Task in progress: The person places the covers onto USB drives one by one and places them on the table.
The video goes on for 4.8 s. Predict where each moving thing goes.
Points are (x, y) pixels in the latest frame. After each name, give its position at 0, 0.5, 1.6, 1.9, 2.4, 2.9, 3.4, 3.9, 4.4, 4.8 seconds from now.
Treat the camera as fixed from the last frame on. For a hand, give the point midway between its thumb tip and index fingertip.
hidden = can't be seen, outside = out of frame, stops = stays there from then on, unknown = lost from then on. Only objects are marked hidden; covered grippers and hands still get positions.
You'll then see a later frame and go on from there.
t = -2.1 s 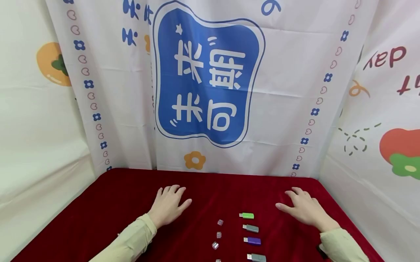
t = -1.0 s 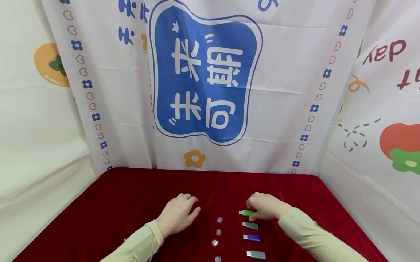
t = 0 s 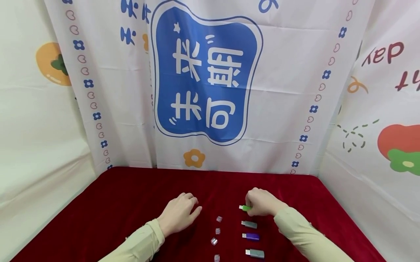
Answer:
green USB drive: (246, 208) (250, 199) (254, 196) (254, 195) (254, 196) (254, 197) (254, 197) (253, 195) (251, 195) (248, 196)
clear plastic USB cap: (219, 218) (219, 218) (219, 218) (219, 218) (220, 217) (220, 215) (221, 213) (223, 200) stops
left hand: (193, 206) (198, 206) (212, 213) (214, 216) (214, 219) (215, 220) (213, 213) (218, 203) stops
right hand: (244, 211) (245, 204) (249, 200) (249, 200) (249, 201) (249, 202) (249, 202) (248, 200) (247, 199) (243, 200)

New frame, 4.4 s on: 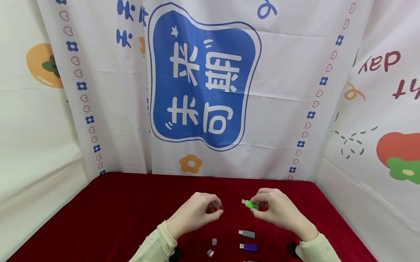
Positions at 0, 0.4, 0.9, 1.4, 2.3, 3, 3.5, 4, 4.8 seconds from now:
green USB drive: (249, 204) (246, 205) (241, 210) (237, 215) (236, 220) (237, 216) (236, 216) (236, 217) (232, 214)
clear plastic USB cap: (220, 209) (220, 210) (222, 212) (223, 215) (228, 220) (229, 215) (229, 214) (229, 216) (227, 213)
left hand: (217, 211) (215, 212) (218, 215) (219, 217) (221, 222) (223, 219) (223, 218) (223, 220) (211, 220)
right hand: (245, 208) (242, 209) (236, 215) (232, 219) (230, 224) (230, 221) (229, 219) (229, 221) (228, 216)

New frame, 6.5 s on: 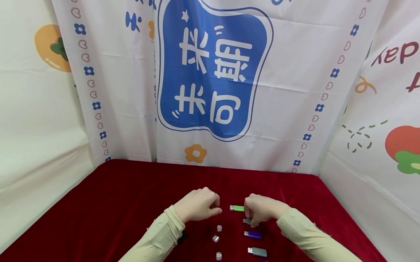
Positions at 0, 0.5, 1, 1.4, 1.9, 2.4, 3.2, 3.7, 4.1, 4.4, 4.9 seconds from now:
gray USB drive: (249, 221) (246, 211) (250, 203) (255, 201) (254, 200) (255, 197) (253, 199) (254, 198) (253, 195) (252, 194) (250, 195)
clear plastic USB cap: (219, 228) (219, 228) (219, 228) (219, 228) (219, 228) (219, 228) (224, 218) (226, 212) (229, 198) (232, 193) (233, 194)
left hand: (213, 210) (211, 210) (213, 214) (214, 219) (214, 224) (214, 229) (213, 228) (219, 216) (225, 200) (229, 194) (230, 196)
right hand: (244, 222) (240, 214) (245, 207) (248, 205) (248, 203) (248, 201) (246, 202) (247, 200) (247, 198) (245, 197) (242, 197)

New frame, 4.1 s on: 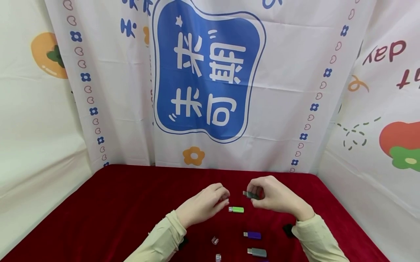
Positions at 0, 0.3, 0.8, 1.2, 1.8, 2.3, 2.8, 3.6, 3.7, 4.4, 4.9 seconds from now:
gray USB drive: (251, 195) (249, 194) (247, 195) (245, 197) (243, 199) (243, 200) (242, 201) (242, 200) (241, 200) stops
clear plastic USB cap: (226, 199) (230, 194) (231, 194) (232, 196) stops
right hand: (245, 198) (243, 197) (240, 198) (238, 199) (236, 201) (235, 203) (235, 203) (234, 203) stops

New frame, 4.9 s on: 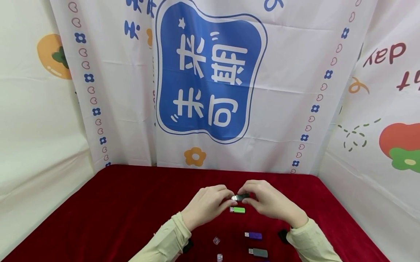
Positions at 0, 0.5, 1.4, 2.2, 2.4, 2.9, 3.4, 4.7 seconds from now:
gray USB drive: (241, 197) (239, 198) (240, 202) (236, 217) (236, 218) (236, 219) (236, 219) (239, 219)
clear plastic USB cap: (234, 198) (233, 198) (234, 202) (231, 217) stops
left hand: (229, 201) (228, 202) (225, 204) (221, 204) (221, 205) (221, 208) (221, 209) (219, 214)
right hand: (235, 199) (232, 200) (234, 204) (233, 218) (232, 219) (233, 220) (234, 220) (248, 234)

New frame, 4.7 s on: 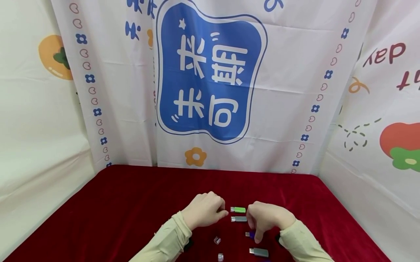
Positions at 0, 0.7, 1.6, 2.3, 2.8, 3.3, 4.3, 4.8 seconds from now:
purple USB drive: (253, 235) (252, 235) (249, 228) (257, 207) (261, 201) stops
left hand: (220, 214) (219, 215) (218, 218) (214, 234) (213, 240) stops
right hand: (249, 234) (249, 236) (245, 229) (251, 210) (254, 206) stops

